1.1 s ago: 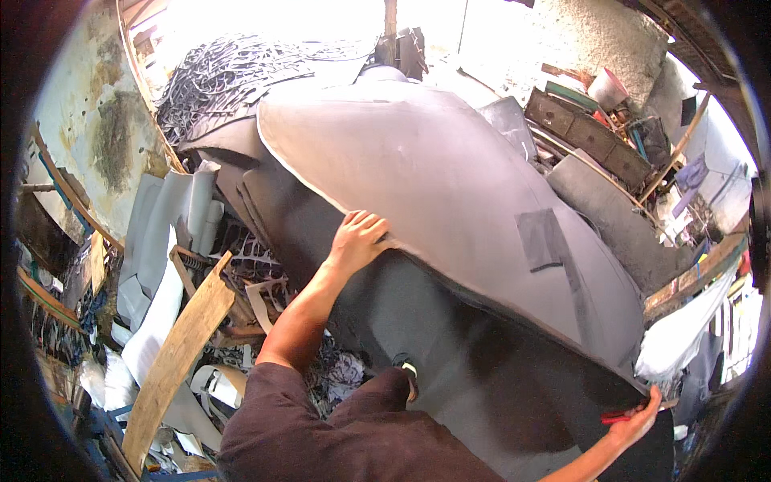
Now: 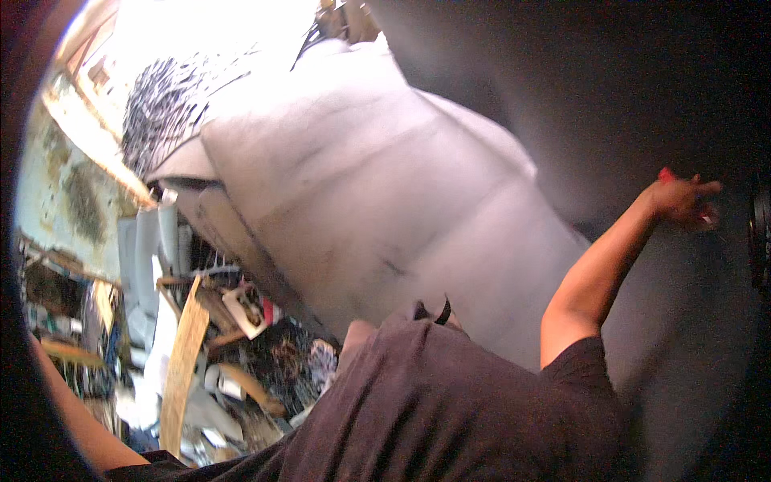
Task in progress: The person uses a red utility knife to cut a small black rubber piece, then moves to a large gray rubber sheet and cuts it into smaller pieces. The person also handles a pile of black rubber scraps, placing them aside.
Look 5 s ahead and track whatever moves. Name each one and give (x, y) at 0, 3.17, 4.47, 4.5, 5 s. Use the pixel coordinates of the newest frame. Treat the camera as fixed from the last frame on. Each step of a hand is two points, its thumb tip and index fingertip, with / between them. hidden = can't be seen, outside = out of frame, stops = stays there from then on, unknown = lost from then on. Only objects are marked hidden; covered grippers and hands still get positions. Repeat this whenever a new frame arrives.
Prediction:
red utility knife: (669, 178) outside outside outside (138, 13)
large gray rubber sheet: (602, 120) outside outside outside outside
left hand: (303, 182)/(284, 159) outside outside outside (162, 6)/(173, 8)
right hand: (690, 165)/(694, 181) outside outside outside outside

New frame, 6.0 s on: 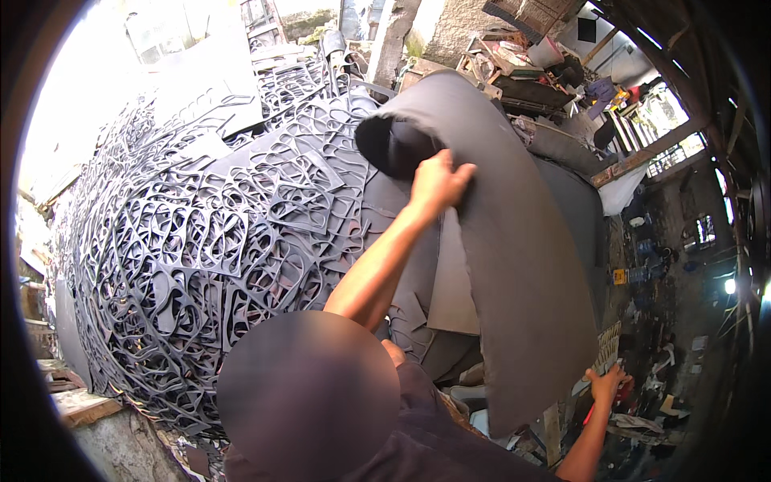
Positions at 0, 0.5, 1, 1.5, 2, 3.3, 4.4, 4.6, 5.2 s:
red utility knife: (594, 410) (576, 414) (546, 419) (468, 397) (175, 293) (216, 330) (229, 464) (227, 469) (206, 445)
large gray rubber sheet: (512, 241) (491, 207) (471, 246) (309, 360) (256, 361) (224, 316) (224, 467) (208, 458) (195, 443)
left hand: (470, 167)/(451, 164) (510, 250)/(494, 257) (426, 148)/(405, 148) (147, 214)/(155, 210) (249, 448)/(249, 450) outside outside (158, 460)/(152, 457) (174, 432)/(180, 422)
right hand: (599, 363)/(610, 363) (535, 353)/(550, 331) (525, 406)/(527, 382) (453, 416)/(447, 393) (197, 319)/(195, 306) (192, 311)/(196, 306) (203, 448)/(205, 446) (205, 453)/(207, 452) (207, 447)/(210, 447)

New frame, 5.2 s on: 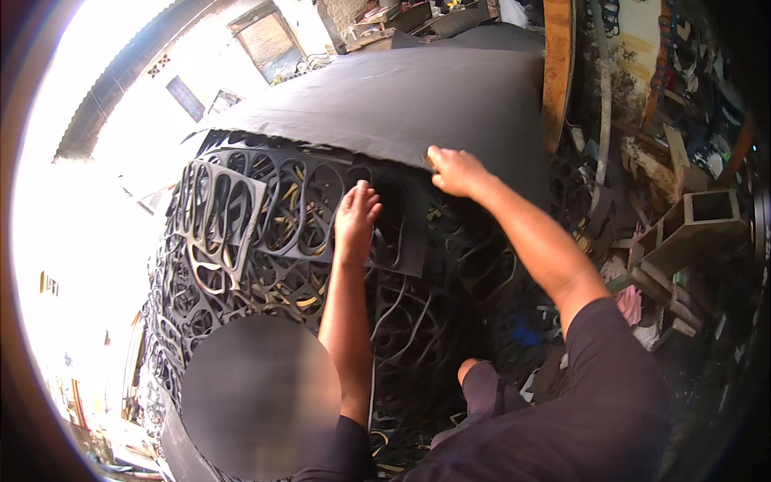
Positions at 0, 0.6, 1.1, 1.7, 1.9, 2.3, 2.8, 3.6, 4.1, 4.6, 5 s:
red utility knife: (429, 160) (512, 294) (564, 275) (586, 332) (620, 393) (542, 448) (547, 448) (609, 412) (637, 432) (659, 409) (663, 463)
large gray rubber sheet: (398, 108) (412, 130) (424, 123) (398, 122) (415, 261) (408, 316) (371, 340) (462, 448) outside (656, 457) hidden
left hand: (360, 184)/(366, 186) (280, 158)/(271, 178) (283, 132)/(291, 150) (310, 174)/(303, 195) (300, 355)/(307, 360) (391, 449)/(401, 465) (203, 388)/(217, 360) outside unknown
right hand: (435, 175)/(438, 163) (518, 257)/(515, 262) (562, 234)/(557, 235) (592, 290)/(591, 284) (616, 359)/(615, 348) (566, 407)/(547, 415) (594, 404)/(577, 422) (641, 383)/(633, 395) (661, 407)/(654, 407) (674, 380)/(671, 385) (668, 444)/(666, 447)

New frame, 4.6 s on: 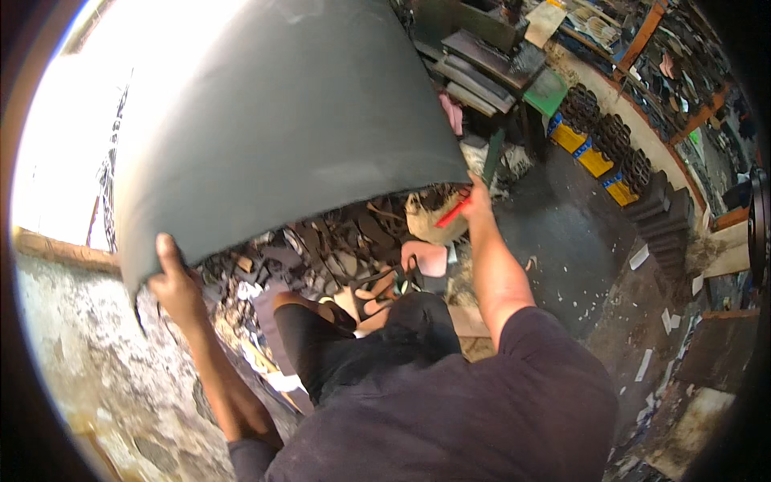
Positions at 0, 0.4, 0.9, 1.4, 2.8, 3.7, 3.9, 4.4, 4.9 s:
red utility knife: (453, 212) (481, 334) (569, 358) (616, 368) (672, 409) (674, 398) (681, 396) (677, 402) (703, 376)
large gray rubber sheet: (289, 120) (329, 259) (436, 333) (534, 382) (620, 421) (617, 441) (634, 424) (669, 390) (650, 393)
left hand: (163, 239)/(184, 260) outside/(161, 472) outside outside outside outside outside (658, 414)/(657, 410) (658, 402)/(656, 402)
right hand: (469, 170)/(469, 180) (483, 294)/(483, 301) (564, 321)/(567, 326) (609, 342)/(612, 345) (667, 404)/(668, 400) (669, 395)/(670, 391) (676, 393)/(675, 390) (673, 402)/(670, 401) (704, 364)/(701, 367)

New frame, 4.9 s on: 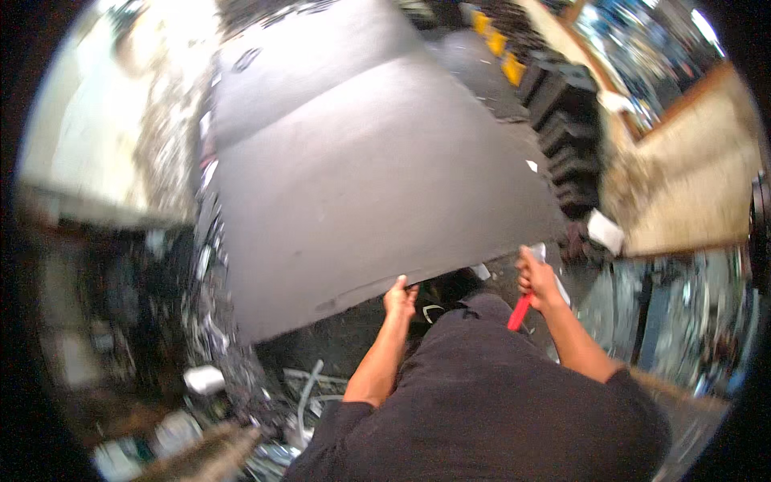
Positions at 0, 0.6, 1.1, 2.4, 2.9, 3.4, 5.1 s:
red utility knife: (522, 307) (595, 283) (619, 278) (524, 114) outside (281, 9) (247, 78)
large gray rubber sheet: (361, 169) (362, 189) (312, 190) stops
bunch of black rubber cutout scraps: hidden hidden hidden (307, 10) (307, 10) (307, 10) (241, 80)
left hand: (402, 275)/(402, 277) (415, 294)/(418, 299) (429, 310)/(420, 314) (379, 112)/(370, 117) (306, 32)/(300, 39) (286, 6)/(283, 11) (251, 75)/(251, 79)
right hand: (524, 251)/(517, 264) (580, 252)/(580, 265) (611, 256)/(607, 264) (513, 110)/(515, 114) outside outside (248, 74)/(252, 73)

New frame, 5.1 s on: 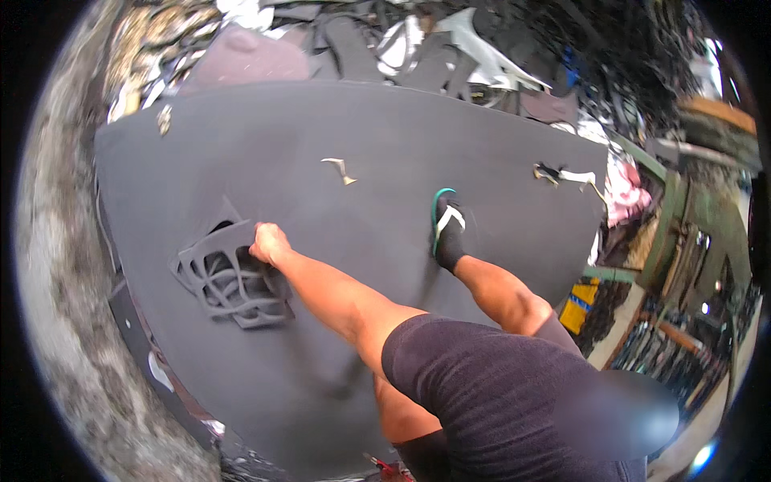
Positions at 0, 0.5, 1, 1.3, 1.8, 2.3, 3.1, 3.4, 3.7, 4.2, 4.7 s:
red utility knife: (385, 468) (313, 458) (263, 356) (271, 295) (218, 128) (407, 28) (464, 38) outside outside (638, 385) outside
bunch of black rubber cutout scraps: (231, 272) (447, 179) (527, 143) (547, 113) hidden hidden hidden hidden hidden hidden hidden
small rubber scrap strip: (566, 176) (566, 176) (566, 176) (573, 153) (583, 108) (589, 57) (605, 28) hidden hidden hidden hidden
left hand: (392, 461)/(389, 461) (331, 453)/(320, 453) (295, 388)/(292, 401) (305, 332)/(292, 348) (253, 165)/(233, 168) (431, 60)/(413, 54) (501, 68)/(465, 69) (509, 2)/outside outside (647, 390)/(639, 383) (551, 274)/(549, 262)
right hand: (250, 246)/(257, 227) (498, 173)/(487, 175) (544, 161)/(548, 172) (576, 132)/(576, 130) unknown

